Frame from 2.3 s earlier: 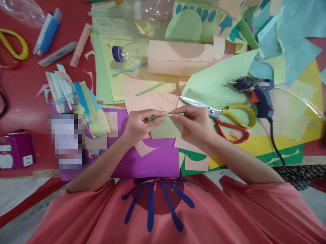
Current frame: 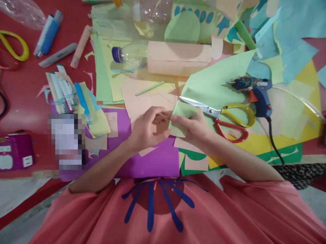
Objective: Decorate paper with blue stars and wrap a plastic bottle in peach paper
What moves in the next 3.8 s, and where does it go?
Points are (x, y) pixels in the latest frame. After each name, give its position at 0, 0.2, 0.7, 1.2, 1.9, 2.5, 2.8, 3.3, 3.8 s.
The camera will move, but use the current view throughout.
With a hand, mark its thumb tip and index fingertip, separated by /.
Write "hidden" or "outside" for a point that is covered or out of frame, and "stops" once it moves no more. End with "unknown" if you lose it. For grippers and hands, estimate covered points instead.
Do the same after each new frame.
left hand: (173, 133)/(168, 114) (175, 149)/(175, 103) (171, 142)/(169, 102) (169, 130)/(173, 105) (173, 144)/(166, 102) (172, 138)/(167, 103) (173, 137)/(171, 108) (173, 139)/(169, 104) (172, 136)/(169, 103)
right hand: (168, 117)/(170, 115) (168, 120)/(169, 117) (167, 123)/(170, 114) (165, 122)/(170, 118) (167, 121)/(168, 123) (167, 118)/(174, 124) (164, 123)/(172, 125) (166, 122)/(176, 128) (167, 118)/(178, 128)

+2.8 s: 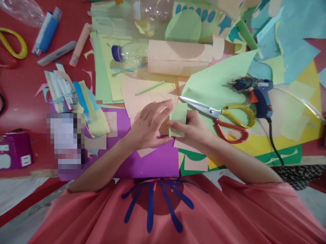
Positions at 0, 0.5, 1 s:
right hand: (164, 123)/(172, 126) (166, 122)/(176, 129) (167, 118)/(178, 129)

